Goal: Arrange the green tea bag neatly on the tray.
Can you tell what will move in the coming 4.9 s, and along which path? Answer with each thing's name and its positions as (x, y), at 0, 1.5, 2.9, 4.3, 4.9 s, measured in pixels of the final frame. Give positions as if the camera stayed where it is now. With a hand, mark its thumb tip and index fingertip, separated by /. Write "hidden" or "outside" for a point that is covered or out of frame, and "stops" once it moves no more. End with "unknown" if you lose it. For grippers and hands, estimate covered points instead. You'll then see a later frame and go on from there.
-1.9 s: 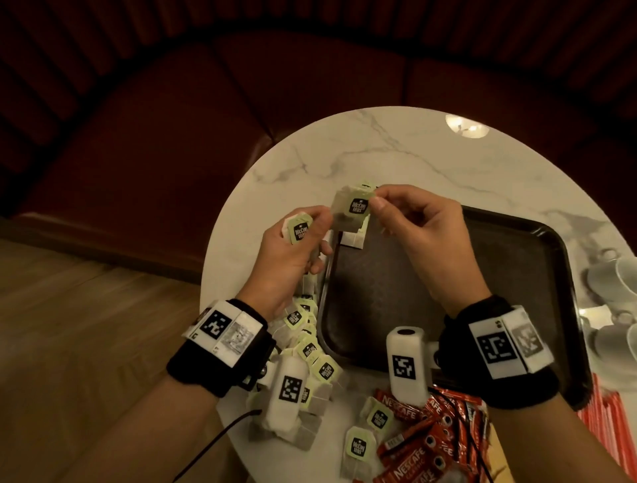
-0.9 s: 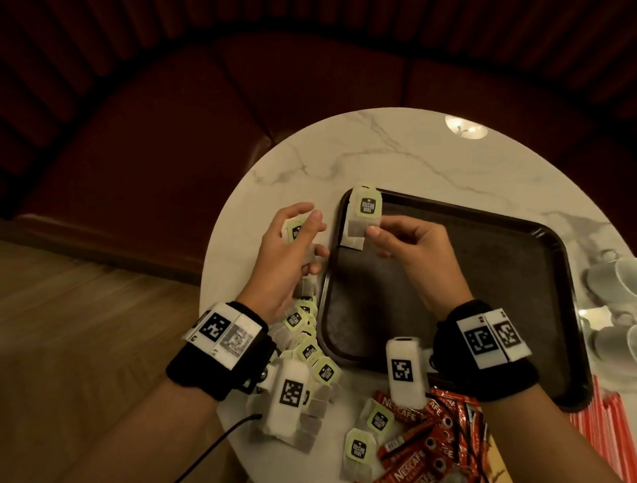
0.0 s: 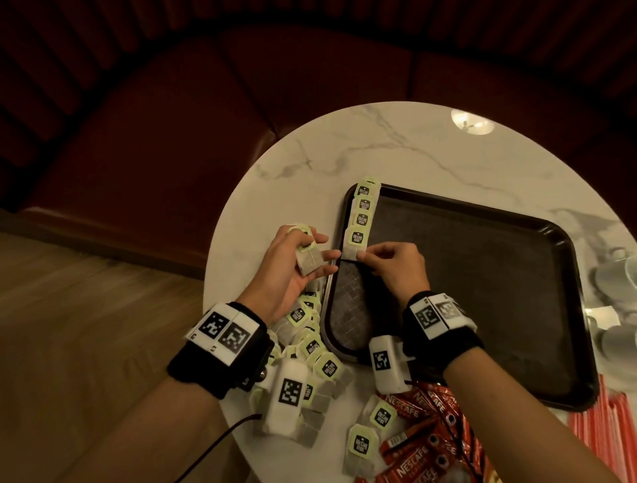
green tea bag: (308, 251) (314, 242) (352, 223) (354, 252) (351, 256)
green tea bag: hidden hidden (308, 233) (305, 248) (328, 245)
left hand: (311, 237)/(315, 227) (312, 228)/(324, 220) (339, 230)/(340, 222) (307, 241)/(302, 227) (337, 249)/(325, 223)
right hand: (359, 250)/(362, 251) (346, 237)/(347, 231) (379, 227)/(368, 217) (357, 259)/(357, 258) (348, 225)/(342, 220)

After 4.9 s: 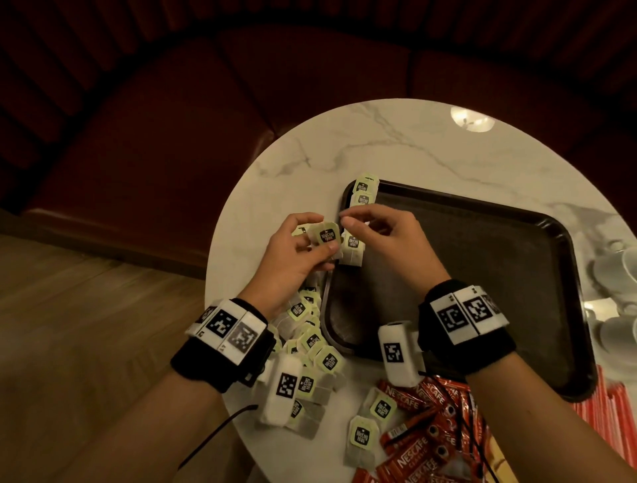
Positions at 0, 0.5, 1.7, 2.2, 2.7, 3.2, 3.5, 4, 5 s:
green tea bag: (327, 240) (338, 228) (361, 234) (355, 261) (352, 262) stops
bunch of green tea bags: hidden hidden hidden (285, 263) (285, 263) (284, 264) (289, 267) (292, 267) (276, 249)
left hand: (336, 244)/(324, 218) (343, 249)/(341, 228) (316, 234)/(320, 231) (285, 262)/(274, 245) (286, 278)/(271, 254) (281, 281)/(274, 255) (284, 284)/(280, 268) (290, 276)/(274, 252) (304, 251)/(309, 241)
right hand: (347, 219)/(341, 215) (350, 221)/(342, 222) (367, 250)/(366, 240) (361, 273)/(361, 270) (358, 265)/(366, 260) (284, 269)/(300, 242) (287, 279)/(295, 256) (285, 277)/(295, 266) (303, 269)/(303, 254)

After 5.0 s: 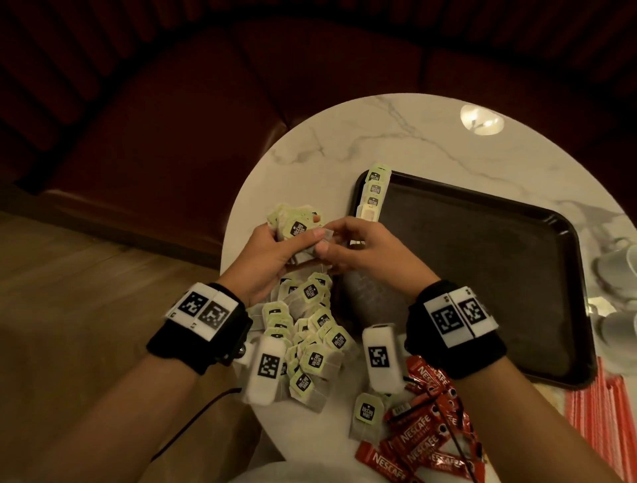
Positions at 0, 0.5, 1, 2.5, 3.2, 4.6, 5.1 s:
bunch of green tea bags: (294, 228) (292, 226) (302, 230) (297, 246) (300, 246) (305, 249) (307, 249)
green tea bag: (302, 235) (336, 213) (339, 213) (361, 263) (356, 262) (360, 254) (360, 254)
left hand: (321, 231)/(324, 223) (324, 237)/(321, 222) (330, 235)/(331, 223) (312, 243)/(316, 235) (312, 243)/(318, 237) (330, 253)/(331, 251) (333, 252)/(334, 250)
right hand: (319, 248)/(319, 235) (340, 231)/(341, 220) (343, 236)/(345, 230) (365, 270)/(370, 259) (349, 285)/(366, 255) (358, 275)/(354, 270) (362, 274)/(360, 263)

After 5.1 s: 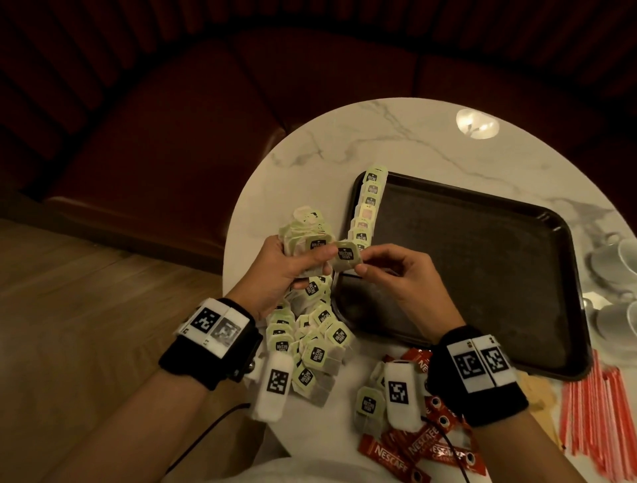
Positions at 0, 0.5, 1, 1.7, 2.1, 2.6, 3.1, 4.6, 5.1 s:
bunch of green tea bags: (308, 245) (305, 244) (312, 257) (314, 252) (311, 249) (320, 252) (319, 254) (294, 263) (295, 263)
green tea bag: (345, 256) (360, 263) (354, 268) (353, 276) stops
green tea bag: hidden hidden hidden (339, 254) (352, 240) (346, 242) (355, 246) (354, 275) (353, 286)
left hand: (332, 247)/(333, 246) (328, 242)/(329, 240) (328, 262)/(331, 247) (340, 269)/(344, 242) (340, 261)/(336, 249) (351, 270)/(349, 250) (348, 272)/(346, 259) (319, 256)/(321, 257) (321, 256)/(321, 255)
right hand: (361, 269)/(358, 258) (368, 275)/(364, 269) (360, 281)/(363, 279) (351, 251)/(345, 242) (365, 241)/(363, 237) (357, 227)/(351, 219) (364, 232)/(357, 224) (355, 269)/(355, 266) (371, 262)/(375, 253)

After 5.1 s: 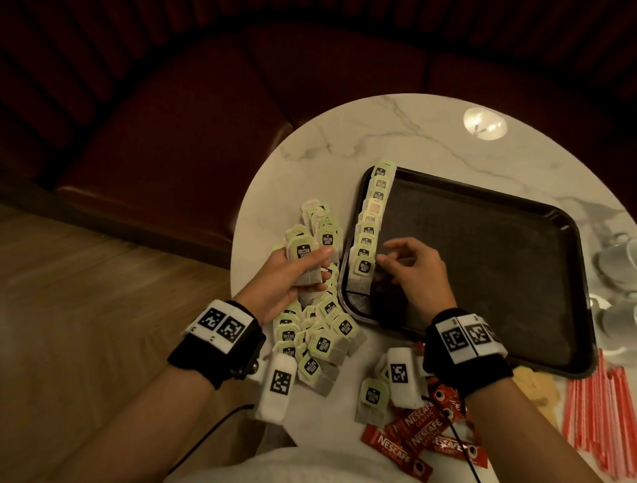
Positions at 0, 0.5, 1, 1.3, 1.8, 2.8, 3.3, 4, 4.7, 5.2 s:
bunch of green tea bags: (304, 253) (319, 244) (305, 243) (315, 247) (315, 247) (304, 262) (320, 256) (317, 236) (321, 224) (322, 224)
green tea bag: (306, 258) (323, 258) (354, 235) (358, 237) (368, 240) (363, 281) stops
green tea bag: hidden hidden hidden hidden hidden hidden (321, 262) (347, 228) (386, 213) (414, 181)
left hand: (330, 247)/(329, 247) (345, 264)/(344, 248) (342, 259)/(338, 242) (352, 263)/(348, 249) (346, 261)/(345, 251) (325, 240)/(335, 250) (308, 213)/(347, 231) (304, 205)/(348, 223) (359, 235)/(360, 222) (344, 216)/(350, 224)
right hand: (378, 256)/(382, 247) (335, 252)/(340, 245) (374, 232)/(373, 232) (368, 224)/(363, 220) (381, 235)/(372, 224) (374, 265)/(376, 262) (334, 253)/(335, 250) (356, 233)/(357, 231) (396, 201)/(390, 190) (424, 181)/(417, 176)

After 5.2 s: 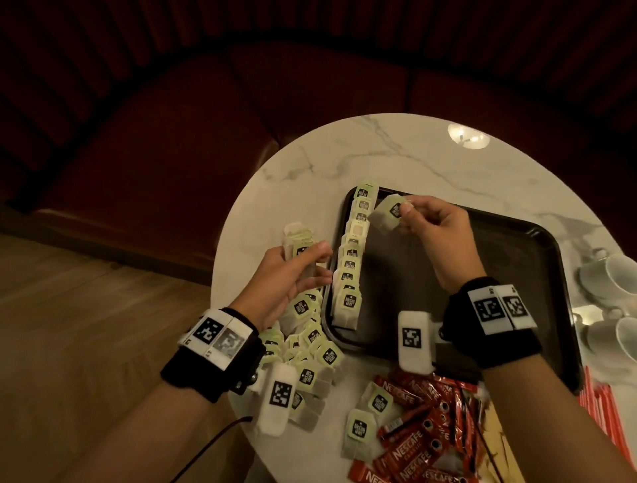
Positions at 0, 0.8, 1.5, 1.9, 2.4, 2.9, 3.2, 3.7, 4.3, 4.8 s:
bunch of green tea bags: (302, 251) (303, 251) (302, 254) (306, 256) (305, 255) (305, 242) (318, 234) (328, 231) (325, 225) (315, 221)
green tea bag: (389, 213) (392, 188) (389, 190) stops
green tea bag: hidden hidden hidden hidden hidden hidden (320, 242) (328, 240) (328, 233) (354, 209)
left hand: (324, 244)/(331, 250) (318, 245)/(325, 251) (316, 245)/(323, 250) (325, 246)/(331, 251) (323, 245)/(330, 250) (322, 224)/(334, 244) (299, 201)/(343, 228) (313, 197)/(350, 217) (304, 191)/(333, 211) (299, 192)/(330, 212)
right hand: (404, 206)/(397, 200) (397, 183)/(393, 186) (388, 201)/(395, 188) (386, 205)/(406, 187) (385, 206)/(406, 190) (392, 188)/(405, 183) (344, 229)/(343, 222) (351, 229)/(344, 225) (347, 235)/(347, 227) (370, 223)/(368, 212)

